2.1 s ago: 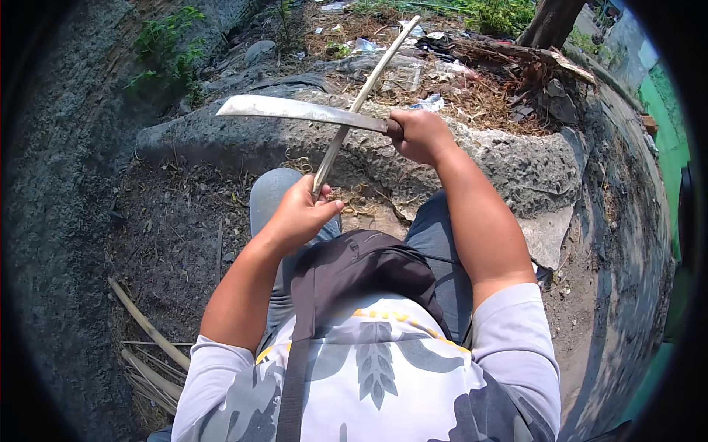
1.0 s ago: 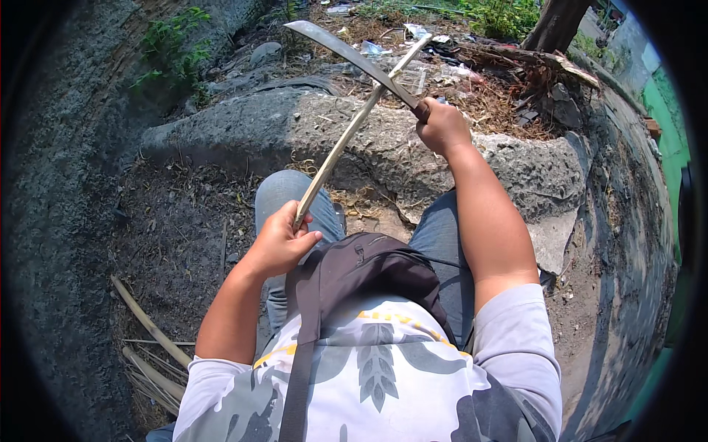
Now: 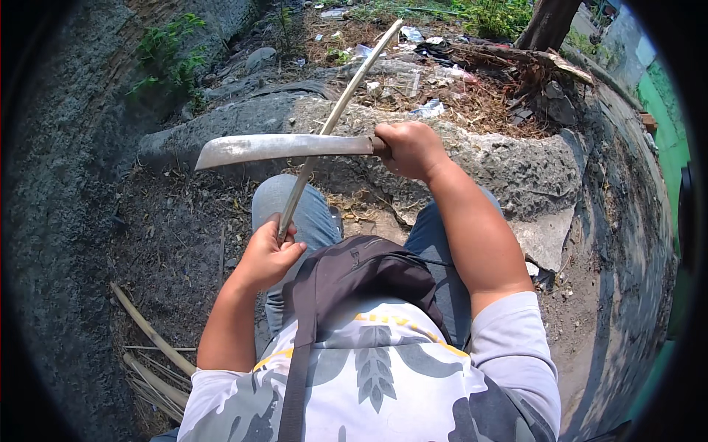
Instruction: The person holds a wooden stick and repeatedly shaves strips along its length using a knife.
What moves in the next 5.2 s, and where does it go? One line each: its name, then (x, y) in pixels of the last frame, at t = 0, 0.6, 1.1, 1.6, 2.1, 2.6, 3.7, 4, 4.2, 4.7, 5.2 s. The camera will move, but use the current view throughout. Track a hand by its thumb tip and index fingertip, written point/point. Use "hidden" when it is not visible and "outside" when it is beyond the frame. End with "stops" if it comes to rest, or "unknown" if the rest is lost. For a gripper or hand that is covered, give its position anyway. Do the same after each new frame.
machete with wooden handle: (299, 145) (295, 155) (292, 157) (290, 165) (295, 158) (316, 114) (316, 112) (341, 88) (342, 85) (361, 74) (301, 167)
long pale wooden stick: (327, 129) (341, 136) (342, 126) (339, 126) (341, 127) (333, 136) (312, 144) (317, 154) (313, 156) (320, 146) (321, 139)
left hand: (305, 246)/(293, 233) (308, 253)/(299, 239) (311, 242)/(300, 229) (318, 232)/(306, 229) (306, 221)/(299, 234) (297, 230)/(294, 242) (273, 252)/(273, 267) (268, 259)/(266, 275) (266, 267)/(265, 279) (265, 262)/(265, 274) (270, 254)/(274, 265)
right hand: (383, 148)/(384, 141) (384, 145)/(386, 138) (377, 147)/(384, 139) (380, 149)/(382, 141) (378, 152)/(383, 146) (393, 140)/(394, 135) (390, 139)/(391, 135) (412, 125)/(414, 123) (408, 129)/(408, 123) (425, 121)/(427, 119) (388, 149)/(388, 141)

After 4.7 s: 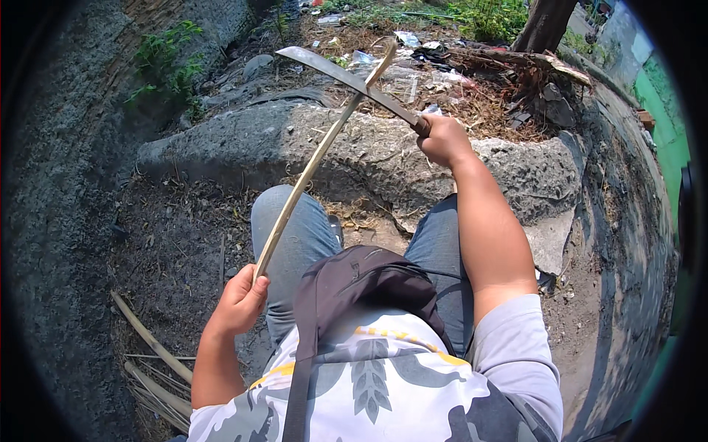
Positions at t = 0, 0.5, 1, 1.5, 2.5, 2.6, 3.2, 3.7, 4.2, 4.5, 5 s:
machete with wooden handle: (356, 84) (298, 179) (319, 118) (365, 90) (350, 94) (317, 125) (321, 115) (353, 97) (382, 82) (316, 130) (359, 96)
long pale wooden stick: (316, 158) (317, 151) (320, 171) (318, 182) (305, 168) (308, 169) (313, 167) (295, 175) (305, 184) (317, 176) (321, 190)
left hand: (264, 276)/(264, 287) (269, 267)/(273, 278) (272, 280)/(271, 291) (264, 289)/(260, 298) (255, 277)/(256, 287) (258, 271)/(258, 281) (255, 275)/(261, 286) (237, 281)/(241, 289) (250, 283)/(251, 291) (259, 279)/(262, 285) (262, 290)/(262, 299)
right hand: (421, 129)/(423, 128) (384, 159)/(384, 151) (397, 146)/(397, 141) (418, 139)/(416, 130) (414, 142)/(409, 132) (393, 158)/(389, 151) (400, 150)/(393, 141) (417, 140)/(415, 134) (425, 136)/(421, 128) (398, 151)/(398, 147) (416, 140)/(414, 135)

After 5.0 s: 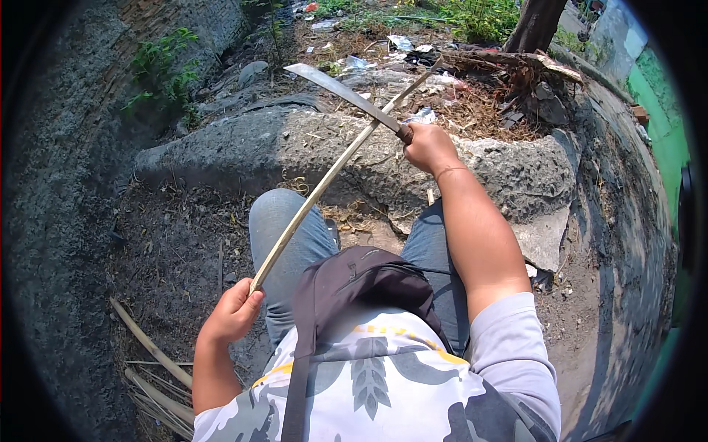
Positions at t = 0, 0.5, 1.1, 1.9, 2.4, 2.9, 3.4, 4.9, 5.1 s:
machete with wooden handle: (354, 98) (367, 94) (370, 105) (368, 86) (380, 71) (331, 93) (324, 109) (313, 141) (374, 84)
long pale wooden stick: (317, 191) (289, 194) (302, 203) (289, 181) (296, 166) (271, 156) (305, 166) (307, 164) (308, 184)
left hand: (262, 291)/(262, 299) (245, 296)/(246, 303) (254, 301)/(255, 311) (249, 296)/(253, 304) (247, 290)/(253, 299) (246, 284)/(255, 266) (252, 281)/(263, 280) (254, 266)/(259, 282) (258, 278)/(261, 291)
right hand: (411, 141)/(409, 136) (421, 139)/(418, 132) (424, 144)/(422, 137) (414, 139)/(413, 133) (395, 143)/(400, 142) (396, 130)/(403, 125) (392, 135)/(399, 130) (398, 143)/(398, 137) (420, 135)/(419, 128)

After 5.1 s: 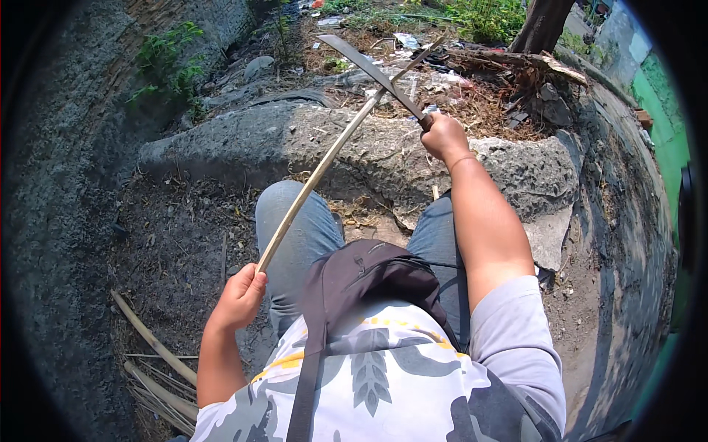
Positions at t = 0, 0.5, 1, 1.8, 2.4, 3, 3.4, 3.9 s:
machete with wooden handle: (382, 81) (351, 88) (381, 87) (357, 83) (379, 75) (416, 84) (396, 71) (434, 50)
long pale wooden stick: (315, 177) (304, 164) (316, 181) (317, 179) (319, 183) (334, 171) (297, 150) (221, 98)
left hand: (263, 270)/(265, 284) (256, 266)/(260, 281) (262, 272)/(263, 285) (264, 275)/(268, 286) (264, 280)/(269, 291) (255, 283)/(260, 294) (246, 271)/(254, 281) (232, 201)/(242, 195)
right hand: (426, 131)/(425, 124) (405, 144)/(404, 137) (422, 139)/(422, 131) (406, 134)/(406, 128) (412, 136)/(413, 131) (432, 136)/(435, 132) (424, 130)/(427, 125) (416, 110)/(423, 115)

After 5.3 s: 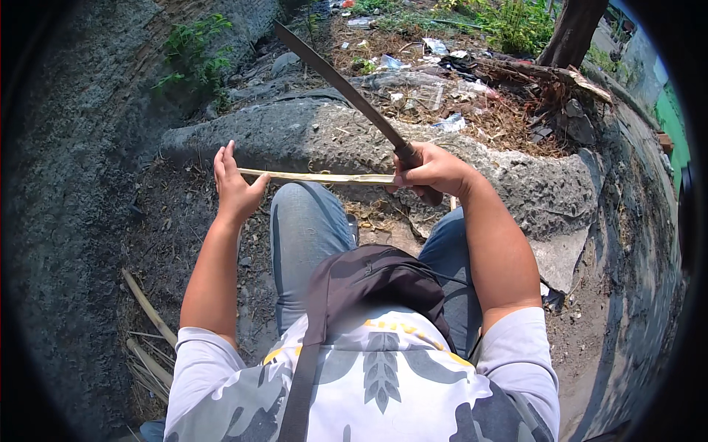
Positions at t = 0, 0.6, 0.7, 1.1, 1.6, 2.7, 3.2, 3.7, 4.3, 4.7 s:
machete with wooden handle: (357, 99) (399, 76) (400, 72) (313, 117) (328, 131) (334, 128) (338, 118) (316, 156) (317, 175) (355, 120)
long pale wooden stick: (321, 178) (313, 171) (291, 153) (333, 143) (350, 146) (352, 152) (367, 150) (349, 140) (354, 152) (348, 161)
left hand: (261, 176)/(230, 144) (258, 223)/(243, 228) (260, 224)/(249, 231) (316, 183)/(312, 200) (328, 186)/(323, 197) (334, 187)/(329, 200) (339, 198)/(329, 208) (312, 210)/(304, 226) (308, 222)/(298, 237) (298, 235)/(294, 250)
right hand: (397, 180)/(395, 169) (414, 144)/(427, 143) (414, 138)/(428, 138) (397, 158)/(406, 149) (410, 163)/(408, 153) (413, 157)/(409, 149) (415, 139)/(415, 134) (401, 158)/(403, 152) (398, 165)/(398, 158) (425, 161)/(423, 151)

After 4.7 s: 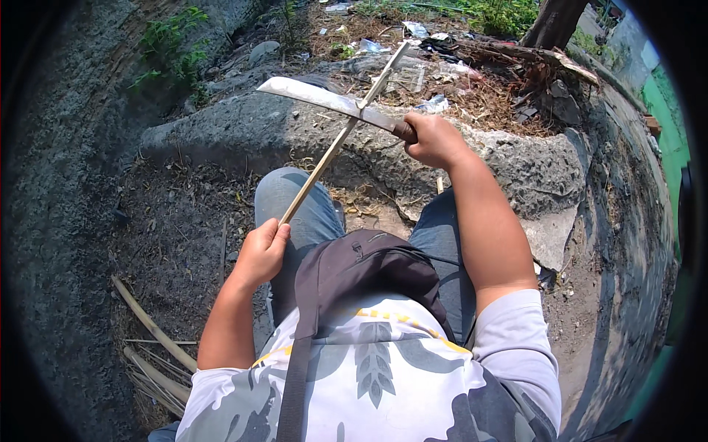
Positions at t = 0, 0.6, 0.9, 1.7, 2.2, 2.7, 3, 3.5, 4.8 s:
machete with wooden handle: (341, 104) (310, 112) (331, 97) (332, 93) (350, 70) (366, 72) (347, 84) (369, 65) (349, 47)
long pale wooden stick: (334, 146) (297, 122) (319, 125) (328, 121) (310, 116) (338, 147) (334, 143) (336, 146) (314, 122)
left hand: (287, 224)/(283, 239) (270, 211)/(274, 228) (273, 218)/(272, 233) (279, 209)/(278, 223) (269, 208)/(268, 222) (280, 223)/(272, 236) (281, 223)/(275, 235) (270, 232)/(265, 243) (267, 216)/(267, 229)
right hand: (413, 143)/(411, 133) (388, 147)/(396, 137) (410, 131)/(412, 125) (407, 136)/(406, 128) (417, 122)/(420, 118) (426, 123)/(424, 117) (415, 129)/(413, 123) (426, 119)/(425, 116) (398, 120)/(406, 115)

